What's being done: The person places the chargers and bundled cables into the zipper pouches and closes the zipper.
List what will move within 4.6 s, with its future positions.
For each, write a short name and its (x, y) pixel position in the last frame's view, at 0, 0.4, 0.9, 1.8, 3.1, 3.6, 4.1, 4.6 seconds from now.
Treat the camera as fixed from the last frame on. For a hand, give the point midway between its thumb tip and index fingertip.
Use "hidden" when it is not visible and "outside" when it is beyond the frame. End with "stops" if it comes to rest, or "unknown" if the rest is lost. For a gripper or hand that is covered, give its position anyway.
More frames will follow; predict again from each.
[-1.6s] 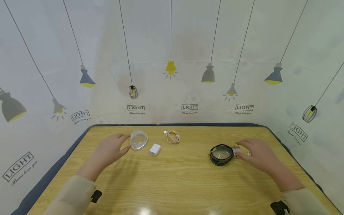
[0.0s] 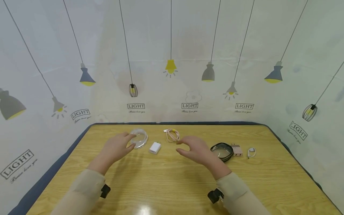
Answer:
clear zipper pouch with white trim: (139, 139) (139, 139) (139, 139) (142, 138) (142, 140) (145, 141) (146, 143) (149, 144)
left hand: (138, 139) (141, 139) (143, 138) (143, 135) (143, 136) (145, 136) (147, 137) (151, 138)
right hand: (176, 145) (167, 145) (163, 144) (160, 145) (159, 148) (159, 148) (160, 146) (159, 144)

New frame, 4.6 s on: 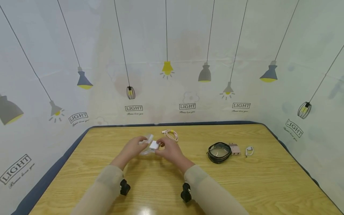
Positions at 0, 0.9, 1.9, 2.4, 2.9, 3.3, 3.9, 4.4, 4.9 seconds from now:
white charger: (154, 146) (152, 147) (150, 150) (150, 153) stops
right hand: (157, 145) (155, 144) (153, 148) (153, 151) (152, 151) (150, 149) (150, 149) stops

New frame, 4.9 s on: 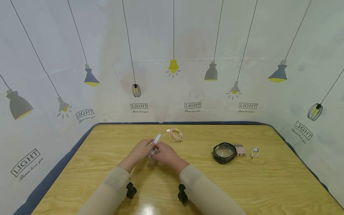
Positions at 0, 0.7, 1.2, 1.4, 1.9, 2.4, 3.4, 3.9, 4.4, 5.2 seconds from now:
right hand: (152, 149) (154, 150) (153, 150) (154, 151) (156, 149) (155, 151) (175, 137) (175, 140) stops

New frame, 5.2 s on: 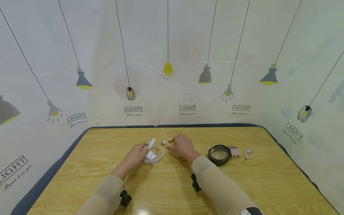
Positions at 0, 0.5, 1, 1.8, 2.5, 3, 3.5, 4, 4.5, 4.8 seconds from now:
coiled pink cable with yellow tie: (169, 143) (169, 143) (169, 144) (170, 143) (163, 144) (159, 146) (158, 147) (157, 148) stops
right hand: (171, 143) (171, 143) (171, 144) (173, 142) (166, 143) (161, 146) (159, 147) (159, 147) (156, 148) (156, 151)

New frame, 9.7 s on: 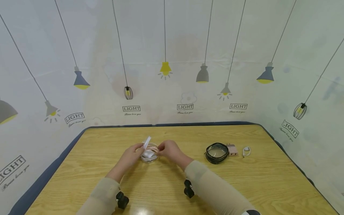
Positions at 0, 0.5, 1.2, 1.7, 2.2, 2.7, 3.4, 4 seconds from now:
left hand: (146, 144) (147, 144) (147, 145) (148, 145) (148, 145) (148, 144) (150, 145) (153, 147)
right hand: (158, 150) (157, 148) (156, 151) (160, 150) (160, 150) (160, 153) (157, 155) (156, 157)

